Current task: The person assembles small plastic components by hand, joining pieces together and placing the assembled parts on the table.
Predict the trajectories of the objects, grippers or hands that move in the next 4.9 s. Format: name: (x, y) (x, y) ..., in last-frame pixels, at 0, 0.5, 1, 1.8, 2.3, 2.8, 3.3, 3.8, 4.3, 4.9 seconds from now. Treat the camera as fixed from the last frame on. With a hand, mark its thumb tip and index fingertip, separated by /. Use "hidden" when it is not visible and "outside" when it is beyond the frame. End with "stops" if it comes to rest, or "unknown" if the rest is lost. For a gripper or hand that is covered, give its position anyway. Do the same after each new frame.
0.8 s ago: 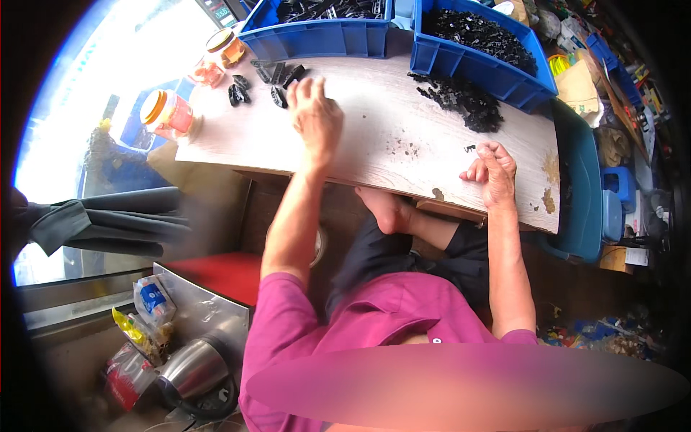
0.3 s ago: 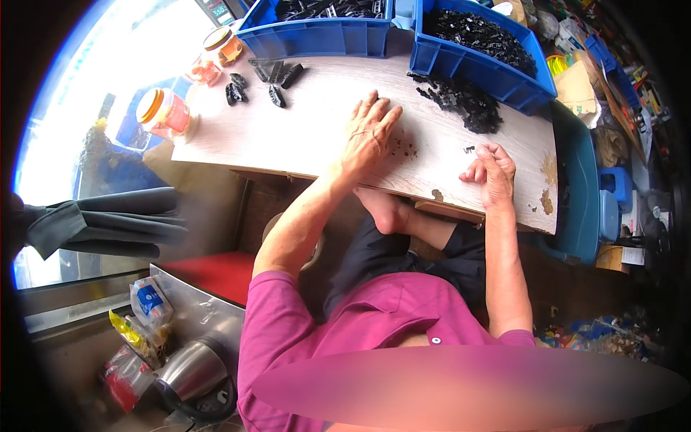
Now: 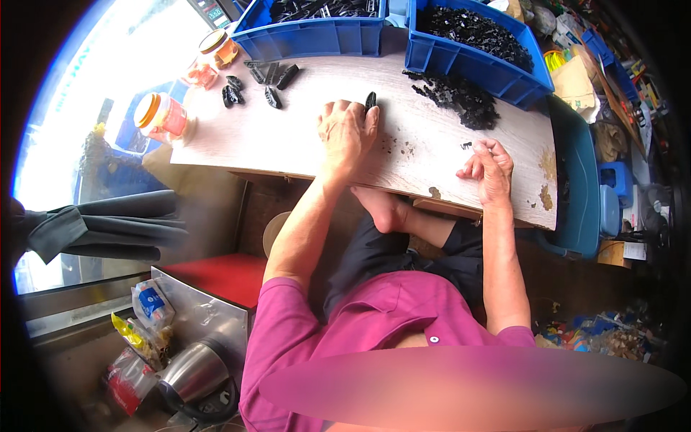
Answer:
black oblong plastic housing: (370, 102) (390, 110) (447, 145) (468, 152) (467, 154) (553, 149) hidden hidden hidden hidden
black oblong plastic housing: (273, 98) (273, 98) (273, 98) (273, 98) (273, 98) (273, 98) (273, 98) (273, 98) (273, 98) (297, 96)
left hand: (374, 114)/(361, 108) (387, 121)/(381, 114) (448, 152)/(443, 139) (463, 147)/(463, 146) (460, 145)/(461, 145) (411, 93)/(412, 91) (457, 133)/(458, 139) (453, 138)/(460, 139) (455, 144)/(456, 149) (298, 98)/(291, 94)
right hand: (477, 144)/(476, 146) (477, 145)/(476, 146) (485, 144)/(481, 142) (475, 145)/(474, 149) (476, 147)/(472, 159) (562, 152)/(551, 154) (470, 138)/(467, 138) (466, 140)/(465, 143) (463, 148)/(463, 148) (470, 144)/(469, 147)

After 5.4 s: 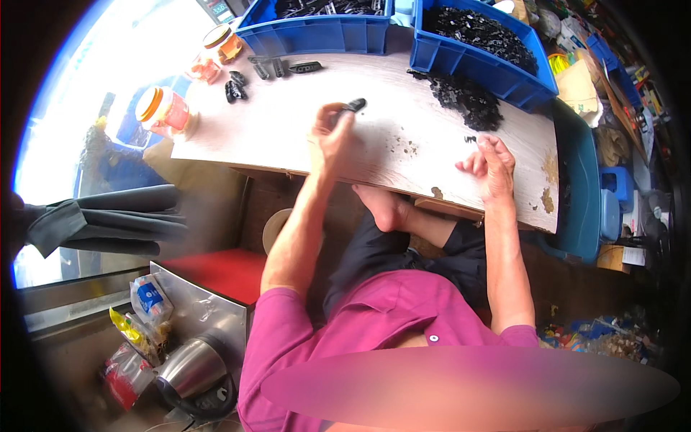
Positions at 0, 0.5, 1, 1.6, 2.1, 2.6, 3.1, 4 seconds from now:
black oblong plastic housing: (351, 107) (444, 148) (453, 150) (457, 151) (554, 147) hidden hidden hidden
black oblong plastic housing: (306, 67) (306, 67) (306, 67) (306, 67) (306, 67) (306, 67) (306, 67) (331, 81)
small black plastic clip: (471, 139) (452, 142) hidden hidden hidden hidden hidden hidden
small black plastic clip: hidden hidden hidden hidden (417, 75) (438, 123) (441, 141) (446, 136)
left hand: (352, 115)/(347, 107) (454, 154)/(451, 145) (446, 140)/(447, 143) (441, 122)/(436, 112) (413, 91)/(411, 82) (430, 123)/(431, 127) (436, 135)/(436, 139) (340, 90)/(334, 86)
right hand: (477, 142)/(474, 143) (464, 144)/(463, 143) (462, 143)/(462, 147) (471, 143)/(465, 159) (559, 152)/(546, 156) (462, 133)/(460, 132) (450, 136)/(449, 139) (458, 135)/(454, 137)

